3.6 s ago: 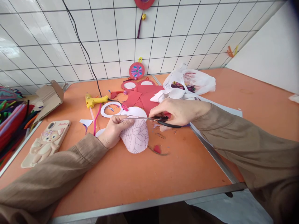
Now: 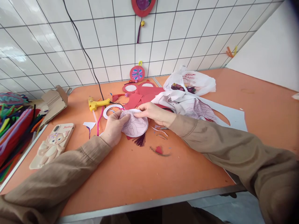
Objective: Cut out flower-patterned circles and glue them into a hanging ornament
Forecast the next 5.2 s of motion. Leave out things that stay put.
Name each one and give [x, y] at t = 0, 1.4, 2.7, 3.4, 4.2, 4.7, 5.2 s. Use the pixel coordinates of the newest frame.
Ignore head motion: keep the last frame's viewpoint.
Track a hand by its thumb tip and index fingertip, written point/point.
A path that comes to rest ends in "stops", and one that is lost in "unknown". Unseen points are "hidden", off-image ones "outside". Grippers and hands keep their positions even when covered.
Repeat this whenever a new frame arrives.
pink flower-patterned circle: [135, 123] [136, 117] [137, 116] [136, 111] [138, 120] [134, 112] [137, 123]
round ornament with pink loop and tassel: [135, 121] [136, 114] [137, 115] [136, 111] [138, 119] [134, 112] [137, 123]
left hand: [135, 114]/[130, 117] [133, 110]/[130, 117] [137, 113]/[135, 117] [137, 115]/[134, 118] [135, 109]/[134, 114] [127, 102]/[124, 111] [133, 119]/[122, 118]

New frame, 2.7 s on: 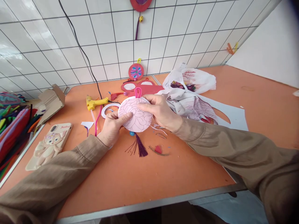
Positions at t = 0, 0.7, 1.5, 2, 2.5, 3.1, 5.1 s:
pink flower-patterned circle: [135, 115] [134, 110] [136, 119] [132, 111] [135, 123] [134, 115] [130, 126]
round ornament with pink loop and tassel: [135, 114] [134, 110] [136, 118] [132, 111] [135, 122] [133, 115] [130, 127]
left hand: [135, 112]/[134, 116] [135, 114]/[132, 117] [133, 108]/[132, 113] [124, 101]/[122, 110] [131, 119]/[119, 117] [133, 115]/[127, 116] [131, 125]/[129, 124]
right hand: [135, 103]/[145, 108] [137, 104]/[143, 107] [134, 110]/[146, 113] [135, 116]/[138, 115] [141, 124]/[145, 122] [138, 123]/[138, 117] unknown

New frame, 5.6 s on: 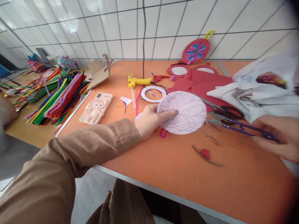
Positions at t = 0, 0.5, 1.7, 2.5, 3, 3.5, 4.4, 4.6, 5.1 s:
black and red scissors: [222, 110] [222, 110] [222, 110] [221, 103] [215, 109] [256, 108] stops
purple thread snips: hidden [240, 127] [232, 120] [245, 130] stops
left hand: [183, 111]/[177, 111] [192, 110]/[183, 109] [189, 111]/[181, 115] [187, 113]/[180, 119] [188, 113]/[183, 119] [194, 110]/[184, 108] [194, 108]/[186, 107] [193, 110]/[187, 109] [190, 109]/[182, 104]

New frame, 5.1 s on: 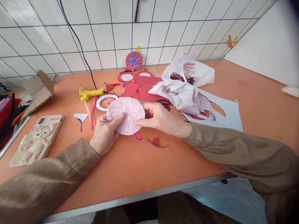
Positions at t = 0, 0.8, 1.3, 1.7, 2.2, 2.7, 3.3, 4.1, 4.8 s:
pink flower-patterned circle: [126, 116] [128, 117] [129, 119] [129, 119] [128, 117] [127, 117] [129, 118] [132, 121] [132, 121]
round ornament with pink loop and tassel: [126, 117] [128, 118] [129, 120] [129, 120] [128, 118] [127, 119] [129, 119] [132, 122] [132, 122]
black and red scissors: [161, 104] [157, 105] [156, 103] [157, 97] [166, 113] [169, 113] [171, 114] [161, 113] [159, 112]
left hand: [129, 114]/[127, 110] [129, 114]/[127, 111] [131, 116]/[129, 114] [130, 116]/[129, 114] [130, 114]/[128, 112] [129, 114]/[128, 111] [130, 116]/[129, 113] [132, 118]/[132, 118] [133, 119]/[133, 118]
right hand: [134, 124]/[138, 119] [160, 103]/[158, 105] [164, 106]/[158, 102] [156, 110]/[150, 98] [163, 126]/[160, 118] unknown

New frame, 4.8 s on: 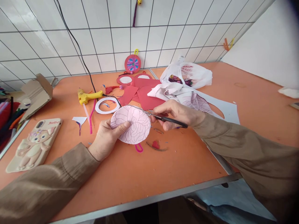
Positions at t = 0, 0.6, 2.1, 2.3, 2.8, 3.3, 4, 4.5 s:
pink flower-patterned circle: [131, 124] [131, 125] [132, 125] [132, 125] [132, 126] [133, 128] [134, 130] [134, 130]
round ornament with pink loop and tassel: [131, 126] [131, 126] [132, 126] [132, 126] [132, 128] [133, 129] [134, 131] [134, 131]
black and red scissors: [158, 116] [159, 117] [160, 115] [160, 115] [163, 117] [164, 117] [162, 116] [162, 117]
right hand: [163, 134]/[156, 124] [163, 135]/[157, 124] [164, 136]/[161, 125] [165, 135]/[161, 124] [166, 136]/[163, 125] [171, 132]/[165, 126] [167, 131]/[163, 126] [164, 135]/[163, 126]

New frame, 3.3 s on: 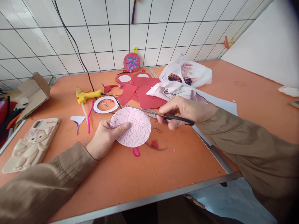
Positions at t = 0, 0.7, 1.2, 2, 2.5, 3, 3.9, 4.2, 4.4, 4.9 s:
pink flower-patterned circle: [131, 127] [133, 129] [133, 129] [133, 130] [133, 128] [132, 128] [132, 127] [131, 124] [129, 107] [130, 112]
round ornament with pink loop and tassel: [131, 128] [133, 130] [133, 131] [133, 131] [133, 129] [132, 129] [132, 129] [131, 125] [128, 108] [129, 112]
black and red scissors: [164, 116] [161, 115] [161, 115] [163, 115] [163, 103] [160, 103] hidden hidden hidden hidden
left hand: [132, 124]/[132, 123] [134, 125]/[134, 125] [135, 125]/[135, 124] [135, 126]/[134, 126] [134, 125]/[134, 124] [133, 124]/[133, 123] [134, 124]/[134, 123] [126, 117]/[132, 119] [113, 108]/[127, 115] [128, 119]/[125, 123]
right hand: [170, 131]/[164, 125] [166, 130]/[162, 125] [163, 135]/[162, 124] [165, 131]/[163, 124] [157, 115]/[161, 110] [162, 109]/[165, 105] [140, 112]/[146, 114] [132, 114]/[146, 115] [135, 102]/[153, 105] [140, 98]/[144, 98]

